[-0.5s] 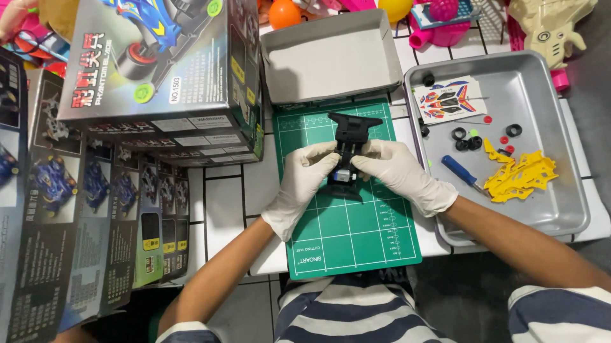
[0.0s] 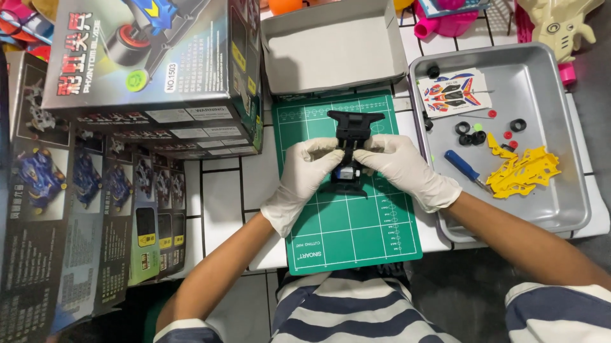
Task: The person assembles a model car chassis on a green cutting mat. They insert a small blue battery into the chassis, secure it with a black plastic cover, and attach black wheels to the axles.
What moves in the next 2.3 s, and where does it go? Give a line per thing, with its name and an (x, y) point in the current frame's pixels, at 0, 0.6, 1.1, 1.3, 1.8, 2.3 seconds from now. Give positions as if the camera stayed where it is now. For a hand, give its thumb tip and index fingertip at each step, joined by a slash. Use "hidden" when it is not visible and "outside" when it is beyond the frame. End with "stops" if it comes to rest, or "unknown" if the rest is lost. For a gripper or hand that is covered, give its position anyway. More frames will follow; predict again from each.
left hand: (349, 152)/(341, 141) (341, 144)/(339, 139) (334, 146)/(339, 144) (341, 145)/(339, 138) (336, 142)/(331, 117) (330, 143)/(318, 136)
right hand: (352, 156)/(357, 156) (350, 157)/(354, 146) (353, 153)/(355, 144) (353, 152)/(355, 145) (351, 160)/(346, 146) (429, 102)/(427, 77)

